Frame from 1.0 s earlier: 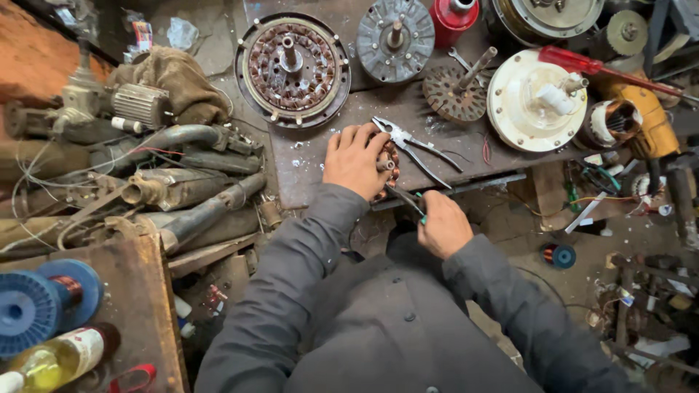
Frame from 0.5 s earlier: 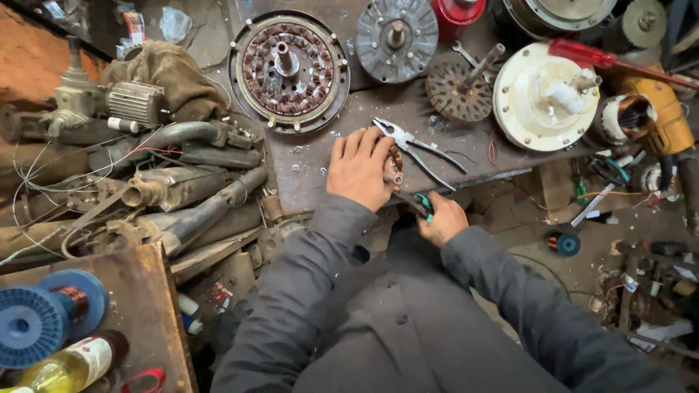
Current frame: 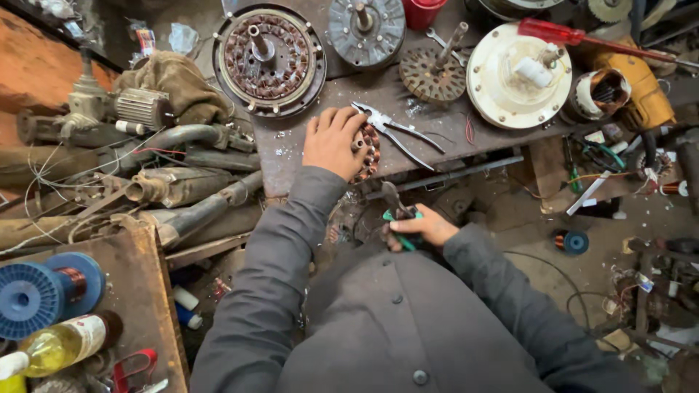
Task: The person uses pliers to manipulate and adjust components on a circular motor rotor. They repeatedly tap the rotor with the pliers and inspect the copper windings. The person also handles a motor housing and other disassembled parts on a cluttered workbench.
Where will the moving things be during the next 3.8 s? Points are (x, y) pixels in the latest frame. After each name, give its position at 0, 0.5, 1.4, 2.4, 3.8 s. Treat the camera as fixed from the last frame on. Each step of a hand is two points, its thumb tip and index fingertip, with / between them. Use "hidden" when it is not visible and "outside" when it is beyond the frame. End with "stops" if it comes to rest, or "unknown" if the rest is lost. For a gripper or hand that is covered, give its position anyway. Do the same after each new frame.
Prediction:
green-handled pliers: (400, 214) (409, 197) (403, 188) (404, 192) (403, 185)
left hand: (365, 148)/(364, 117) (368, 145)/(355, 114) (365, 155)/(364, 120) (362, 159)/(362, 118) (367, 154)/(354, 128)
right hand: (393, 224)/(391, 226) (423, 215)/(411, 200) (416, 211)/(407, 191) (396, 198)/(407, 190) (412, 208)/(404, 189)

